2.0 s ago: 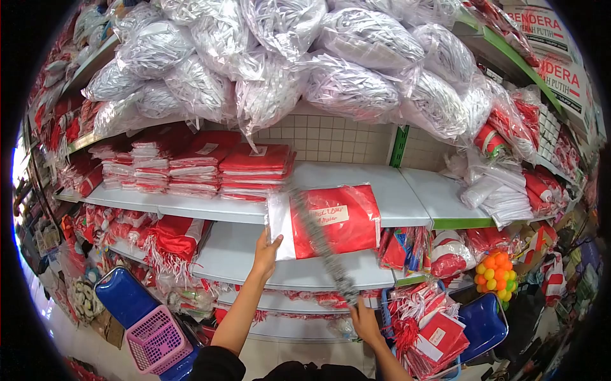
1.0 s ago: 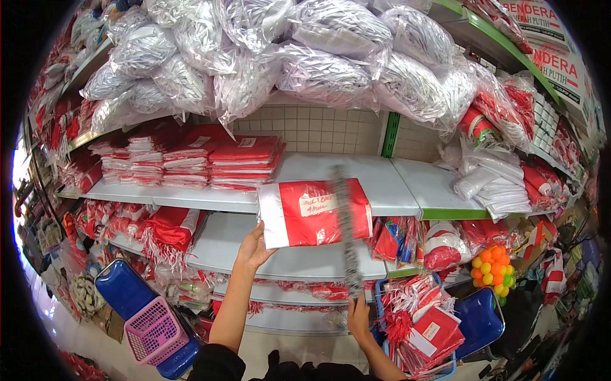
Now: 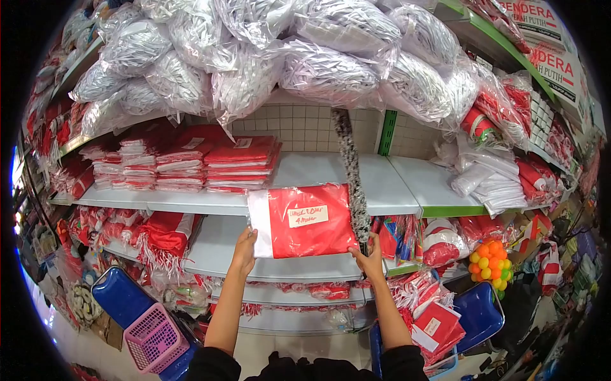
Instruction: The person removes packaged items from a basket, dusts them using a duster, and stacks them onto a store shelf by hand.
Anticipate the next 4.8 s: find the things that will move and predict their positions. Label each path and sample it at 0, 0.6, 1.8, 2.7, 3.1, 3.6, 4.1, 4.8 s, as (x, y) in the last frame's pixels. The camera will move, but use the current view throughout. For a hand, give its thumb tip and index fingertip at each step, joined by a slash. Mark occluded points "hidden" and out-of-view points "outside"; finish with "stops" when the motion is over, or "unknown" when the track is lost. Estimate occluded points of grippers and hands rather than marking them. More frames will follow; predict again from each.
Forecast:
grey speckled duster: (354, 186) (344, 202) (285, 238) (350, 222) (370, 185) (360, 176) (364, 180) (364, 180)
packaged red-and-white flag: (305, 221) (329, 260) (301, 210) (288, 208) (293, 209) (299, 217) (291, 238) (353, 188)
left hand: (257, 231)/(262, 224) (311, 241)/(331, 254) (263, 198)/(273, 197) (242, 204)/(252, 200) (245, 203)/(254, 200) (253, 209)/(255, 205) (242, 217)/(250, 206) (241, 191)/(248, 181)
right hand: (354, 245)/(361, 243) (332, 268)/(333, 261) (318, 296)/(318, 293) (340, 279)/(345, 275) (369, 240)/(376, 234) (351, 200)/(365, 181) (350, 243)/(365, 230) (364, 222)/(370, 200)

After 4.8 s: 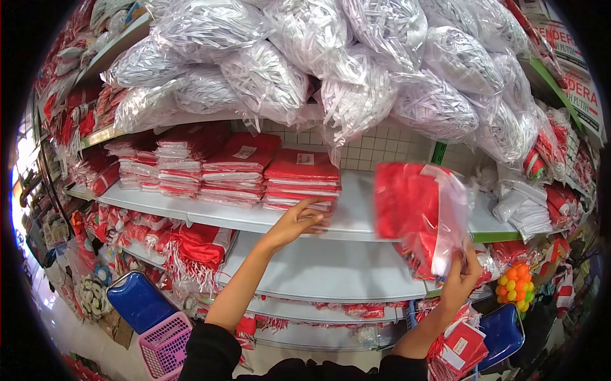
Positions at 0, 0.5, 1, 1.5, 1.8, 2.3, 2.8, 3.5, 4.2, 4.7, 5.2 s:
packaged red-and-white flag: (420, 214) (308, 161) (305, 167) (304, 160) stops
packaged red-and-white flag: (461, 347) (461, 347) (461, 347) (461, 347) (461, 347) (461, 347) (461, 347) (461, 347) (461, 347) (479, 337) (477, 337)
left hand: (321, 216)/(324, 203) (271, 182)/(270, 174) (266, 201)/(255, 183) (279, 200)/(277, 177) (281, 206)/(278, 183) (302, 296)/(305, 280) (299, 380)/(296, 378) (427, 373)/(423, 373) (447, 360)/(452, 359) (474, 342)/(481, 343) (476, 326)/(478, 316)
right hand: (452, 253)/(460, 233) (320, 186)/(305, 173) (301, 224)/(295, 197) (299, 208)/(300, 178) (297, 216)/(300, 187) (337, 307)/(343, 291) outside outside (449, 379)/(462, 372) (466, 371)/(461, 374) (505, 353)/(502, 338)

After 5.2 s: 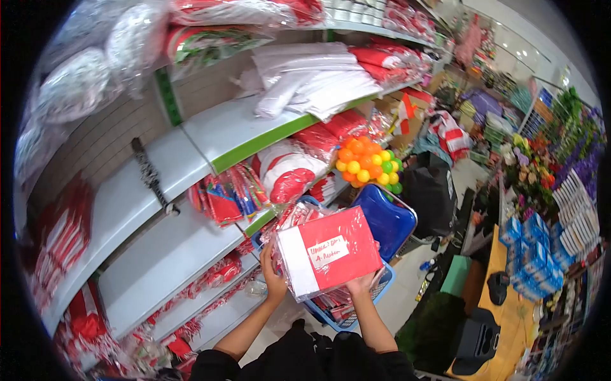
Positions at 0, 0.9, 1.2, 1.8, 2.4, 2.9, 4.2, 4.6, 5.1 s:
grey speckled duster: (151, 177) (151, 177) (150, 174) (179, 160) (157, 249) (179, 213) (187, 218) (185, 217) (212, 196)
packaged red-and-white flag: (327, 252) (160, 263) (123, 233) (133, 226) (139, 216) (134, 224) (122, 225) (133, 222) (140, 228)
left hand: (288, 261)/(283, 248) (132, 301)/(125, 289) (104, 275)/(103, 263) (112, 264)/(109, 253) (120, 258)/(115, 248) (108, 262)/(110, 251) (114, 258)/(92, 240) (149, 238)/(122, 211) (155, 239)/(146, 209)
right hand: (379, 257)/(361, 243) (198, 275)/(192, 250) (138, 238)/(129, 215) (174, 207)/(187, 205) (197, 279)/(207, 276) (197, 277)/(203, 277) (212, 276)/(218, 274) (217, 276)/(224, 284) (227, 264)/(229, 276)

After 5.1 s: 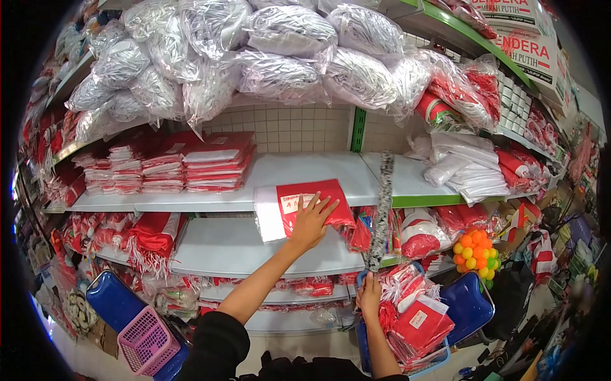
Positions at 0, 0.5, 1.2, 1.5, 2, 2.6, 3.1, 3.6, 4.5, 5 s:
grey speckled duster: (381, 221) (379, 211) (312, 201) (317, 221) (299, 226) (321, 172) (316, 175) stops
packaged red-and-white flag: (302, 210) (322, 196) (289, 205) (287, 204) (299, 200) (271, 207) (283, 210) (237, 166) (221, 151) (222, 151)
left hand: (324, 225)/(337, 200) (291, 166)/(299, 164) (260, 180)/(271, 180) (257, 182)/(267, 179) (261, 182)/(272, 179) (237, 178)/(250, 175) (243, 176)/(268, 162) (180, 171)/(186, 167) (184, 167)/(177, 153) (186, 172)/(178, 156)
right hand: (371, 275)/(363, 285) (355, 279)/(351, 282) (319, 251)/(316, 259) (323, 273)/(323, 272) (325, 284)/(331, 277) (334, 196)/(340, 186) (287, 208)/(279, 191) (253, 133)/(244, 131) (212, 159)/(209, 152) (211, 175)/(208, 157)

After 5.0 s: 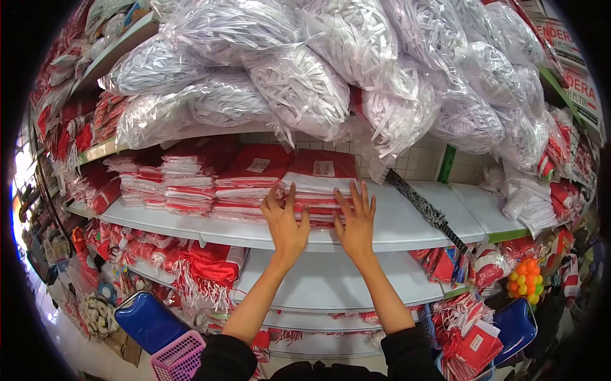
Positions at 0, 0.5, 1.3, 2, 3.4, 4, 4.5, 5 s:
grey speckled duster: (427, 210) (427, 210) (427, 210) (427, 210) (427, 210) (427, 210) (427, 213) (381, 244)
packaged red-and-white flag: (479, 345) (479, 345) (479, 345) (479, 345) (490, 346) (418, 292) (385, 240) (384, 244)
left hand: (304, 207)/(293, 185) (369, 316)/(373, 300) (394, 376)/(392, 374) (459, 362)/(462, 360) (480, 339)/(483, 326) (424, 272)/(421, 266) (386, 222)/(381, 220) (379, 218)/(380, 219)
right hand: (339, 214)/(339, 191) (380, 325)/(384, 312) outside (473, 370)/(483, 365) (510, 354)/(505, 347) (471, 294)/(466, 288) (444, 237)/(452, 224) (400, 305)/(400, 305)

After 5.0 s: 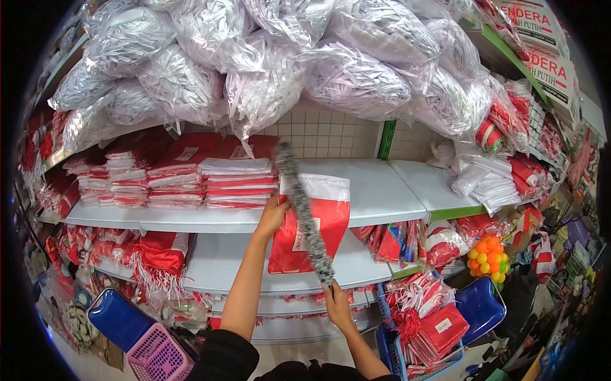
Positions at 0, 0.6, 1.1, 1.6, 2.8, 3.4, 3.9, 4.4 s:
grey speckled duster: (307, 224) (332, 230) (325, 234) (401, 225) (438, 208) (457, 245) (428, 210) (369, 249)
packaged red-and-white flag: (311, 224) (305, 222) (330, 217) (362, 217) (366, 264) (393, 267) (355, 226) (330, 223)
left hand: (292, 196)/(295, 198) (292, 195)/(294, 194) (302, 198)/(318, 197) (340, 209)/(356, 207) (372, 235)/(378, 245) (378, 338)/(388, 290) (326, 262)/(324, 251) (296, 225)/(295, 216)
right hand: (325, 286)/(329, 286) (349, 288)/(347, 290) (363, 298)/(364, 289) (375, 289)/(374, 284) (421, 283)/(406, 273) (425, 266)/(425, 261) (425, 224)/(415, 223) (371, 295)/(368, 303)

